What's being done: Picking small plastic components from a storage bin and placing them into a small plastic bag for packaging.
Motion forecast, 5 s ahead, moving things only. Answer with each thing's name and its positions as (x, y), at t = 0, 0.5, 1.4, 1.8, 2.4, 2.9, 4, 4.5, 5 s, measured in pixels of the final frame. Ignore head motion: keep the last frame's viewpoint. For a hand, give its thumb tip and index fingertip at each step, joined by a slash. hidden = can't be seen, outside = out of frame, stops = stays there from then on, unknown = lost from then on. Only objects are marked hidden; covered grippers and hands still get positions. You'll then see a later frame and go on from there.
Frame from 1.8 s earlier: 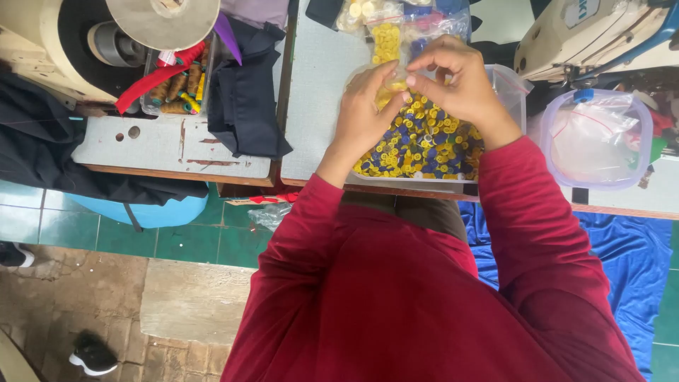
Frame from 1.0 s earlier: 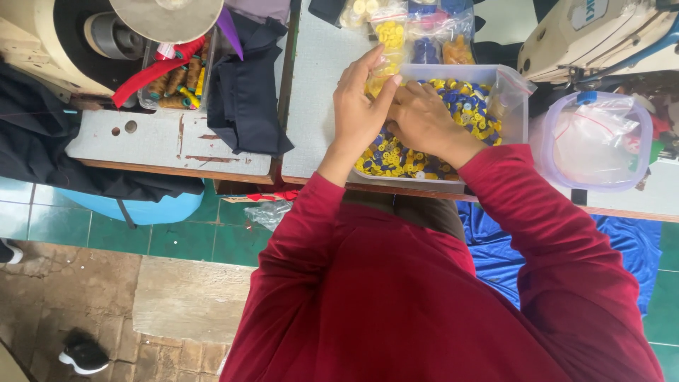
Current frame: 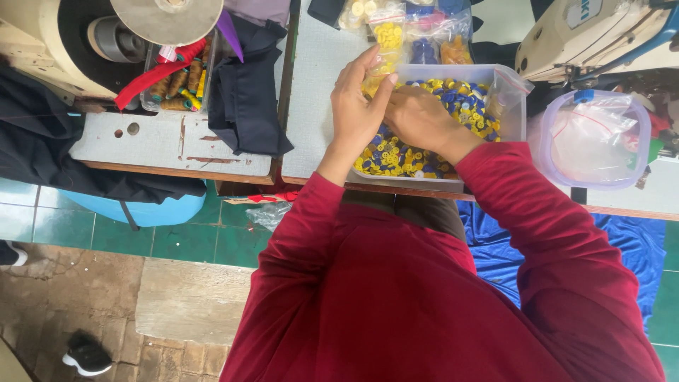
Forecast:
small zip bag of yellow buttons: (377, 76) (391, 82) (393, 85) (392, 86) (393, 86) (396, 89) (390, 82) stops
left hand: (392, 77)/(376, 48) (405, 89)/(395, 60) (407, 91)/(399, 59) (408, 91)/(399, 61) (408, 91)/(399, 60) (409, 97)/(404, 66) (404, 87)/(393, 55) stops
right hand: (389, 109)/(395, 119) (413, 60)/(421, 61) (437, 108)/(425, 112) (443, 97)/(435, 105) (434, 106)/(438, 110) (418, 76)/(419, 74) (415, 118)/(410, 119) (421, 108)/(416, 106) (420, 111)/(418, 108)

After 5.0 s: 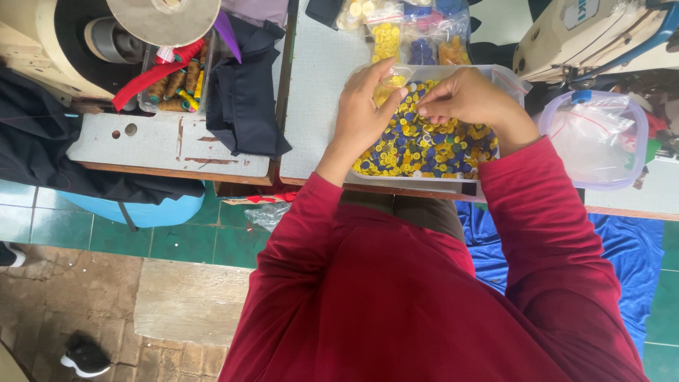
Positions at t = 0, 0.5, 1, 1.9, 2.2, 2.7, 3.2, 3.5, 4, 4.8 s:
small zip bag of yellow buttons: (389, 86) (393, 90) (384, 83) (385, 83) (387, 83) (394, 85) (405, 89) (429, 90) (419, 91) (413, 88)
left hand: (404, 91)/(395, 61) (406, 97)/(401, 69) (399, 85)/(386, 54) (399, 86)/(388, 55) (401, 89)/(389, 57) (408, 92)/(396, 59) (405, 84)/(390, 44) (424, 73)/(420, 68) (427, 89)/(424, 78) (412, 76)/(411, 81)
right hand: (419, 113)/(416, 109) (406, 69)/(412, 65) (421, 115)/(422, 121) (412, 107)/(413, 107) (425, 80)/(422, 84) (412, 71)/(425, 69) (426, 75)/(423, 79) (446, 54)/(449, 60) (424, 74)/(427, 72) (424, 78)/(426, 72)

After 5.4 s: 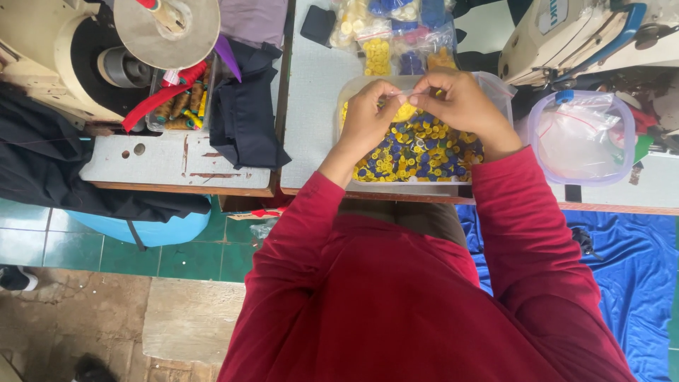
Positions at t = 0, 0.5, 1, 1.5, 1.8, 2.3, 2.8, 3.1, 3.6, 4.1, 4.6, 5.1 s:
small zip bag of yellow buttons: (404, 107) (403, 101) (407, 92) (414, 62) (403, 37) (400, 52) stops
small clear zip bag: hidden hidden hidden hidden hidden hidden hidden hidden (598, 119) (400, 87) (401, 101) (401, 100)
left hand: (402, 97)/(401, 98) (402, 93)/(399, 94) (394, 87)/(391, 90) (389, 81)/(375, 65) (411, 114)/(418, 102) (404, 150)/(395, 146) (390, 129)/(387, 115) (390, 135)/(389, 120) (391, 132)/(387, 121) (393, 77)/(390, 95) (388, 83)/(392, 84) (422, 112)/(405, 79)
right hand: (409, 101)/(411, 99) (412, 91)/(414, 89) (419, 81)/(422, 80) (432, 38)/(437, 41) (419, 15)/(421, 19) (424, 77)/(425, 83) (419, 143)/(413, 127) (537, 131)/(537, 125) (595, 135)/(596, 132) (404, 99)/(403, 94) (409, 107)/(425, 72) (415, 95)/(423, 91)

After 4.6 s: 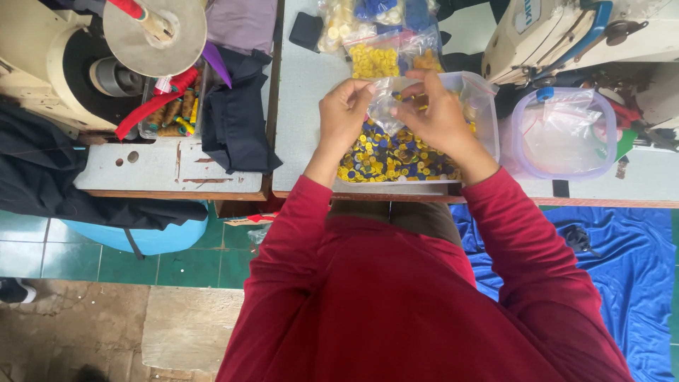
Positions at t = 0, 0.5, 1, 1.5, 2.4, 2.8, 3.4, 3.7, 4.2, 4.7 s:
small clear zip bag: (385, 105) (384, 104) (394, 101) (386, 104) (394, 114) (390, 112) (383, 93) (382, 89) (395, 112) (390, 104)
left hand: (372, 88)/(376, 88) (404, 115)/(387, 84) (390, 118)/(394, 102) (390, 106)/(390, 106) (404, 123)/(410, 87) (408, 127)/(398, 78) (396, 103)/(381, 71) (394, 98)/(385, 72) (401, 124)/(404, 97) (397, 114)/(392, 87)
right hand: (392, 111)/(407, 76) (397, 99)/(405, 95) (414, 84)/(419, 85) (397, 104)/(390, 100) (400, 118)/(380, 122) (394, 105)/(385, 100) (419, 128)/(419, 122) (430, 121)/(427, 123) (427, 107)/(426, 104) (439, 106)/(421, 108)

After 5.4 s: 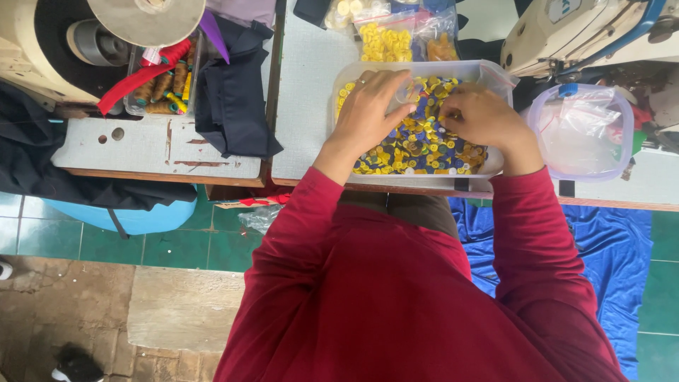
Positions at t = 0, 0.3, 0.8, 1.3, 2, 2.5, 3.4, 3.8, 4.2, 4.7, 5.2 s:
light blue button: hidden hidden hidden hidden hidden hidden (436, 107) (415, 95) hidden hidden hidden
right hand: (443, 120)/(442, 121) (444, 108)/(438, 107) (422, 95)/(416, 89) (460, 112)/(457, 121) (448, 111)/(441, 110) (435, 119)/(433, 117) (437, 111)/(435, 112) (416, 96)/(411, 96) (491, 109)/(485, 108) (438, 126)/(439, 125) (442, 116)/(436, 116)

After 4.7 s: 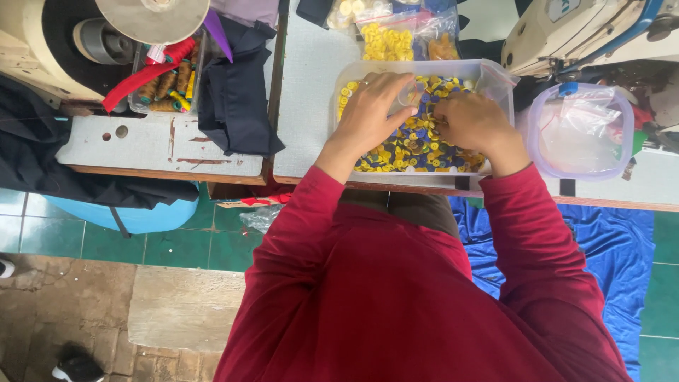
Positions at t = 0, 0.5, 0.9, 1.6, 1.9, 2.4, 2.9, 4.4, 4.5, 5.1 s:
small clear zip bag: (408, 95) (409, 95) (409, 95) (407, 95) (407, 95) (407, 96) (408, 95) (408, 98) (408, 98) (399, 82)
white button: hidden (440, 117) (434, 103) hidden hidden hidden hidden hidden hidden hidden
left hand: (413, 108)/(412, 79) (413, 108)/(412, 79) (413, 110)/(413, 80) (411, 108)/(412, 79) (412, 109)/(412, 80) (412, 109)/(413, 79) (411, 108)/(412, 79) (412, 112)/(413, 83) (413, 112)/(414, 82) (408, 94)/(402, 61)
right hand: (439, 125)/(440, 125) (443, 115)/(437, 115) (437, 102)/(426, 100) (471, 118)/(460, 116) (478, 124)/(464, 126) (476, 118)/(465, 117) (433, 129)/(432, 126) (420, 91)/(415, 91) (419, 87)/(414, 89) (428, 118)/(422, 119)

